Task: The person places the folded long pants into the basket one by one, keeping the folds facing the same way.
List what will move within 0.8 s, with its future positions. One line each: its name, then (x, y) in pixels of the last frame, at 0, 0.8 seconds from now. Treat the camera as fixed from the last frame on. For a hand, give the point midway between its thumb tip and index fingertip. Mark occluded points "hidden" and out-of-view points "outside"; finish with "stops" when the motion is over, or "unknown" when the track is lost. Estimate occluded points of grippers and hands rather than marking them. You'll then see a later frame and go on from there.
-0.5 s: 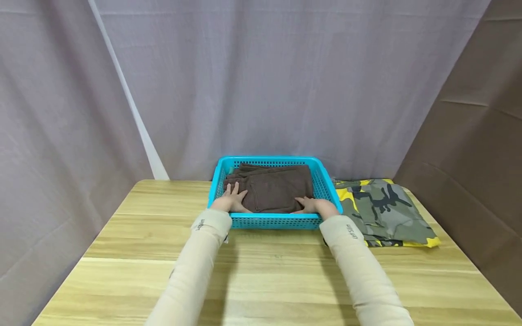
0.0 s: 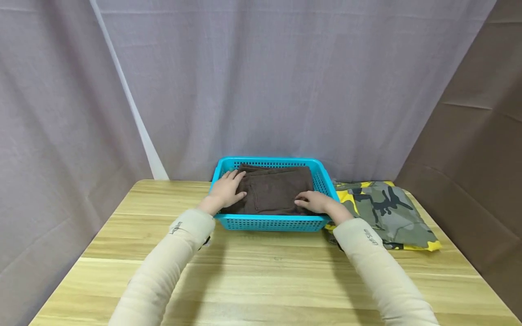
right hand: (304, 201) (317, 197)

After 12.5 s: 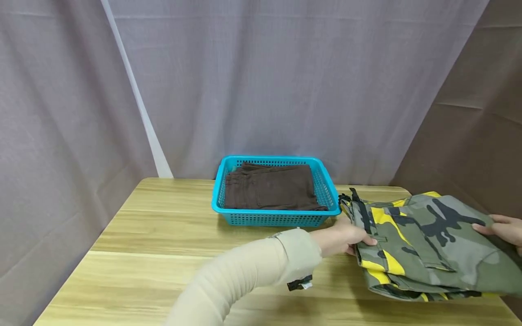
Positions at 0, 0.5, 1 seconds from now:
folded yellow and green camouflage pants: (431, 244) (399, 242) (368, 240)
left hand: (372, 233) (345, 232) (316, 227)

